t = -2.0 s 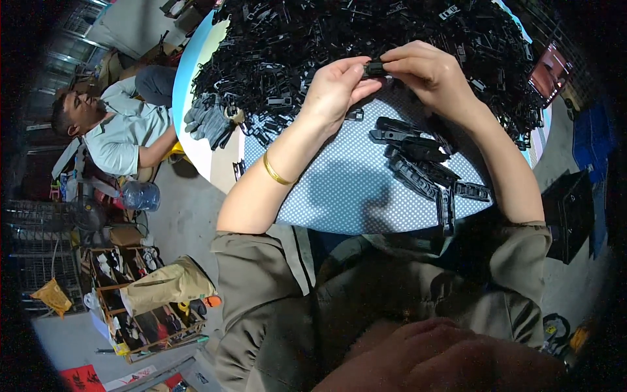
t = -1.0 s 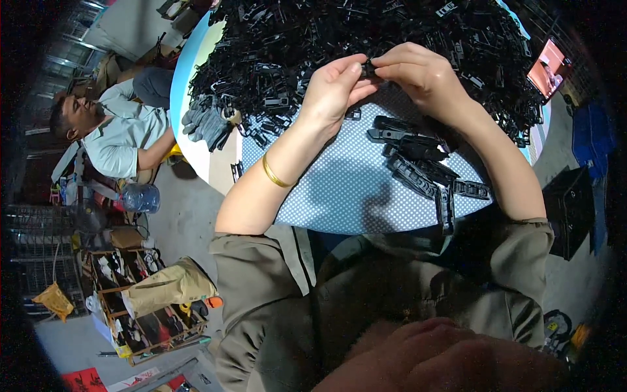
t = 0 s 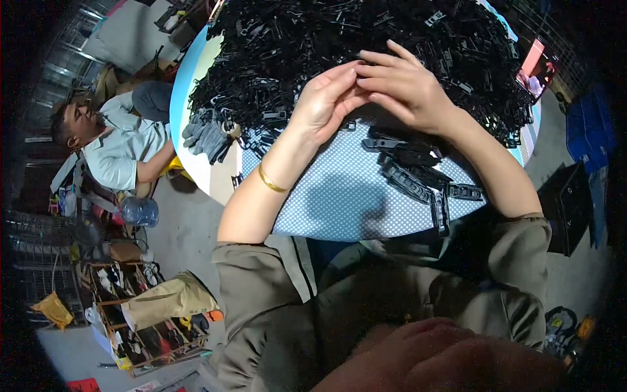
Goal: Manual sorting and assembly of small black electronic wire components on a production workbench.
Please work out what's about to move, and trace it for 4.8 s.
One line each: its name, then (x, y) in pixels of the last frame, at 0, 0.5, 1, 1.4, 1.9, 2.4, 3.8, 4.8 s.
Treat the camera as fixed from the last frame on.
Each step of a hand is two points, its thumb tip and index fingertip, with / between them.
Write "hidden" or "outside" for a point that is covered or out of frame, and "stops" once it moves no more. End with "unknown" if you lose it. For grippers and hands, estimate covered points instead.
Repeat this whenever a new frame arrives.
black plastic latch housing: (359, 80) (383, 92) (372, 90) (371, 85) (373, 92) (369, 93) hidden hidden
left hand: (350, 71)/(363, 63) (379, 94)/(383, 82) (372, 89)/(374, 78) (356, 81)/(363, 75) (364, 89)/(369, 80) (373, 95)/(373, 82) (351, 81)/(352, 56) (325, 71)/(329, 59)
right hand: (381, 88)/(364, 76) outside (345, 3)/(347, 2) (382, 56)/(379, 43) (383, 89)/(381, 82) (383, 99)/(370, 79) (392, 87)/(381, 82) (359, 93)/(357, 86)

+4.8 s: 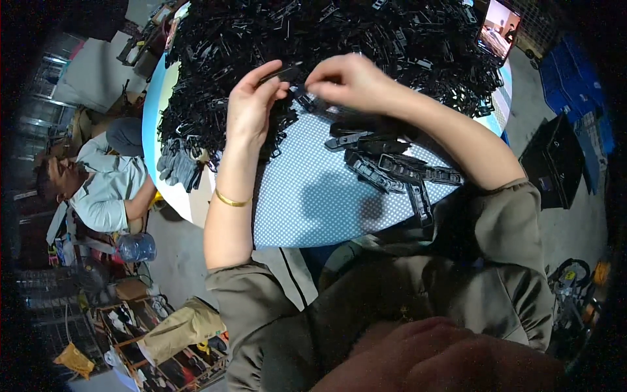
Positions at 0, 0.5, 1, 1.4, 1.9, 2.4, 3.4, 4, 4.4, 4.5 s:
black plastic latch housing: (284, 73) (311, 69) (310, 75) (279, 62) (292, 67) (304, 73) (317, 75) (315, 72) (306, 73) (304, 69)
left hand: (276, 78)/(279, 64) (294, 76)/(299, 62) (300, 79)/(299, 64) (269, 66)/(264, 55) unknown
right hand: (313, 92)/(310, 86) (325, 67)/(327, 66) (321, 67)/(324, 69) (330, 49)/(325, 47) (302, 80)/(297, 62) (333, 52)/(313, 38) (327, 55)/(321, 50) (316, 73)/(319, 53) (324, 75)/(311, 65) (323, 64)/(309, 59)

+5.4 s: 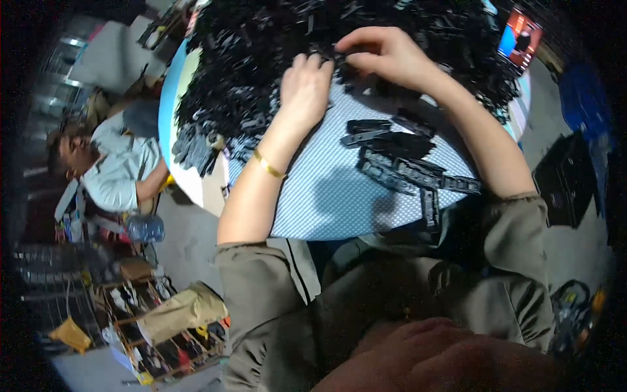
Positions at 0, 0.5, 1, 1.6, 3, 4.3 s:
black plastic latch housing: (349, 54) (334, 49) (324, 58) (322, 67) (347, 80) (340, 74)
left hand: (321, 77)/(327, 67) (313, 61)/(306, 42) (321, 69)/(315, 52) (326, 74)/(321, 53) (330, 75)/(340, 70) (329, 76)/(330, 59)
right hand: (350, 59)/(337, 48) (345, 54)/(339, 44) (345, 61)/(341, 53) (347, 68)/(337, 59) (342, 33)/(345, 22) (343, 81)/(329, 62)

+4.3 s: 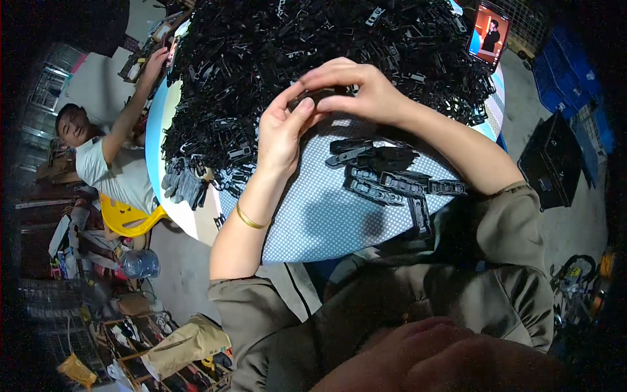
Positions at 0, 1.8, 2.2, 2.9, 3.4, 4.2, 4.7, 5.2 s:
black plastic latch housing: hidden (290, 85) (315, 91) (316, 94) (316, 88) (321, 99) (321, 94) (315, 97)
left hand: (309, 99)/(309, 81) (277, 91)/(279, 80) (295, 94)/(306, 85) (299, 98)/(308, 91) (301, 94)/(299, 82) (302, 99)/(309, 90) (299, 96)/(309, 88) (297, 96)/(308, 87)
right hand: (324, 103)/(309, 85) (322, 107)/(313, 97) (329, 83)/(322, 67) (330, 93)/(322, 78) (333, 78)/(329, 64) (293, 28)/(303, 24) (291, 29)/(290, 19) (335, 99)/(318, 84)

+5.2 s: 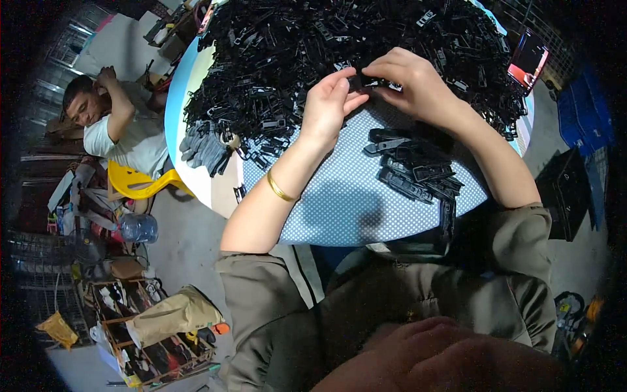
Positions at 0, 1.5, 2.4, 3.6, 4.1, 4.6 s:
black plastic latch housing: (361, 83) (400, 139) hidden hidden hidden hidden
left hand: (342, 79)/(353, 72) (398, 127)/(401, 108) (358, 87)/(350, 67) (359, 90)/(353, 72) (359, 87)/(353, 67) (355, 82)/(354, 69)
right hand: (381, 88)/(368, 70) (389, 34)/(389, 22) (385, 68)/(379, 47) (379, 74)/(380, 90) (374, 87)/(384, 93) (377, 76)/(374, 70)

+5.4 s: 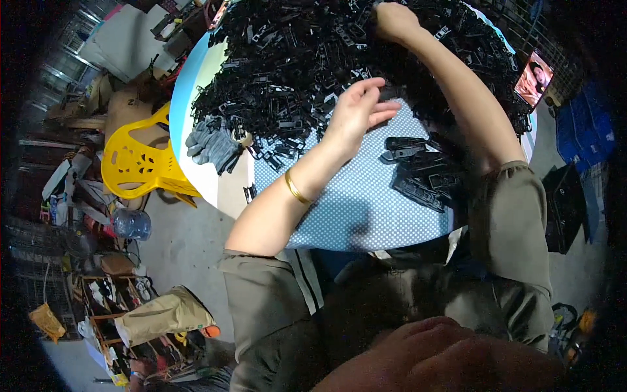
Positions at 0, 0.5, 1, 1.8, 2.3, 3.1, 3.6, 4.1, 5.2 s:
black plastic latch housing: (390, 93) (390, 87) (384, 90) (437, 178) hidden hidden hidden hidden hidden
black plastic latch housing: hidden hidden hidden hidden hidden (369, 84) (385, 89) (385, 94) (393, 108)
left hand: (373, 87)/(381, 83) (366, 81)/(383, 78) (378, 87)/(377, 74) (430, 186)/(447, 170) (395, 95)/(391, 78) (361, 88)/(370, 82) (371, 92)/(375, 82) (371, 92)/(377, 83) (397, 109)/(394, 94)
right hand: (380, 23)/(383, 23) (408, 87)/(396, 67) (399, 93)/(391, 70) (357, 33)/(354, 18) (386, 39)/(380, 21) (424, 118)/(414, 108) (403, 86)/(403, 81) (399, 90)/(407, 91) (352, 26)/(347, 24)

